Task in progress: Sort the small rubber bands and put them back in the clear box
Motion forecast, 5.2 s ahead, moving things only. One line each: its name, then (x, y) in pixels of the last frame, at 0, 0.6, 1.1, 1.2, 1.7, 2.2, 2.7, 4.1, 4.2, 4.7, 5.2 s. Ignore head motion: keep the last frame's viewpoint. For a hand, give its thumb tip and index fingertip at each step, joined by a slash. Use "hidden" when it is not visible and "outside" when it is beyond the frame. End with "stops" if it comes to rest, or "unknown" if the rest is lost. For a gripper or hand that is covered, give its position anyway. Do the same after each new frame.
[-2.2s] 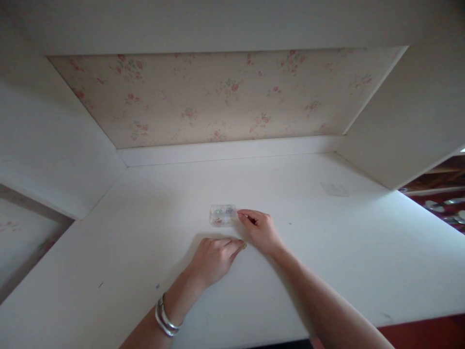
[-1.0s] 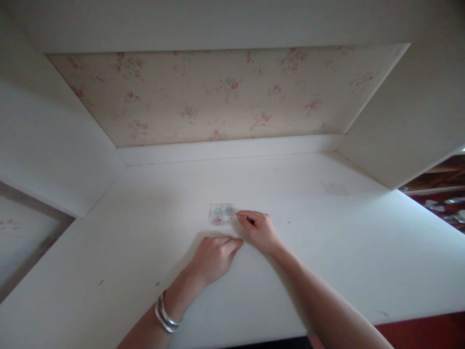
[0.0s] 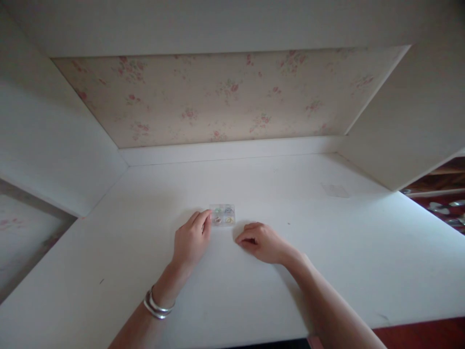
small yellow rubber band: (236, 240) (236, 222) (227, 220) (229, 218) hidden hidden hidden hidden hidden hidden hidden
small yellow rubber band: hidden (240, 236) (243, 240) (244, 241) (236, 236) (232, 224) hidden hidden hidden hidden hidden
small yellow rubber band: hidden (242, 240) (242, 240) (242, 240) (242, 240) (243, 243) (235, 229) (229, 223) hidden hidden hidden
left hand: (211, 220)/(213, 214) (226, 235)/(231, 230) (239, 243)/(241, 243) (239, 243)/(242, 244) (232, 238)/(235, 237) (227, 226)/(230, 224) (211, 218)/(212, 217) (211, 219)/(213, 215) (211, 220)/(213, 215) (214, 222)/(214, 210) (213, 221)/(214, 211)
right hand: (244, 243)/(240, 251) (244, 223)/(239, 224) (231, 220)/(227, 221) (234, 217)/(230, 217) (246, 213)/(241, 214) (245, 248)/(241, 247) (241, 229)/(239, 235) (246, 205)/(240, 204) (258, 202)/(254, 202) (326, 190)/(346, 187) unknown

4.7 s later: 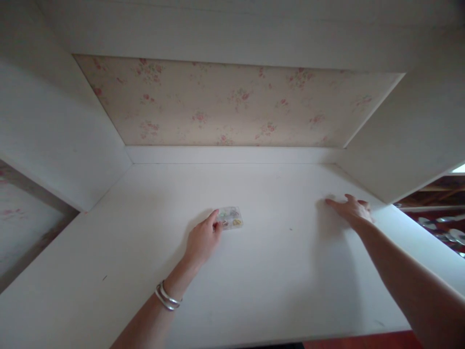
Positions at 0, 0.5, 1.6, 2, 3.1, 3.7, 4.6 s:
clear plastic lid: (336, 202) hidden (246, 221) (247, 227) (231, 215) stops
left hand: (220, 223)/(219, 211) (219, 221)/(219, 212) (234, 233)/(231, 214) (229, 226)/(231, 225) (221, 219)/(220, 213) (222, 220)/(222, 215) (230, 228)/(218, 209)

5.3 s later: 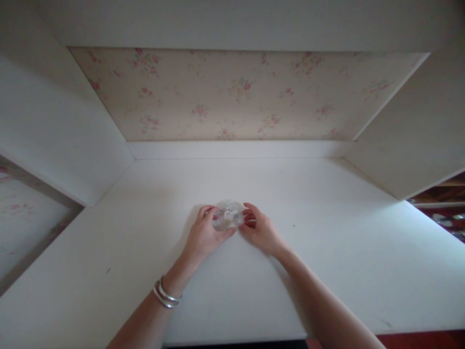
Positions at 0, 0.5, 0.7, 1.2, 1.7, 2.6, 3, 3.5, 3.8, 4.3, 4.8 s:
left hand: (232, 228)/(222, 210) (235, 232)/(224, 206) (234, 230)/(223, 206) (230, 228)/(223, 205) (226, 232)/(220, 204) (229, 230)/(221, 206) (230, 231)/(221, 208) (230, 232)/(222, 209) (231, 238)/(225, 213) (230, 238)/(226, 214) (233, 235)/(227, 207)
right hand: (243, 226)/(242, 205) (239, 234)/(239, 208) (238, 230)/(238, 209) (241, 229)/(240, 209) (242, 231)/(235, 222) (243, 229)/(236, 219) (243, 229)/(236, 219) (241, 228)/(236, 219) (242, 228)/(236, 214) (242, 227)/(234, 216) (240, 227)/(236, 210)

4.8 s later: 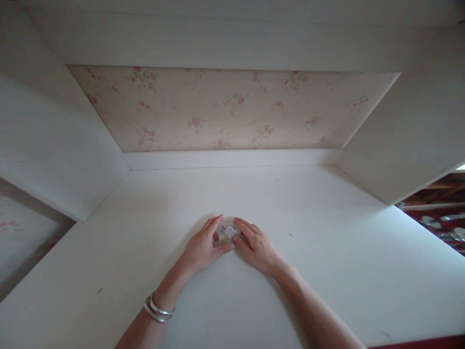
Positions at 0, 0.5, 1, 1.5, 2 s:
clear plastic compartment box: (227, 232) (227, 236) (229, 234) (271, 210) (311, 203)
clear plastic lid: (229, 229) (229, 232) (231, 230) (272, 207) (312, 200)
left hand: (231, 247)/(224, 219) (230, 251)/(222, 219) (231, 250)/(224, 221) (236, 257)/(228, 220) (235, 256)/(237, 244)
right hand: (238, 240)/(233, 221) (237, 237)/(234, 221) (235, 239)/(238, 221) (270, 216)/(275, 206) (303, 203)/(313, 199)

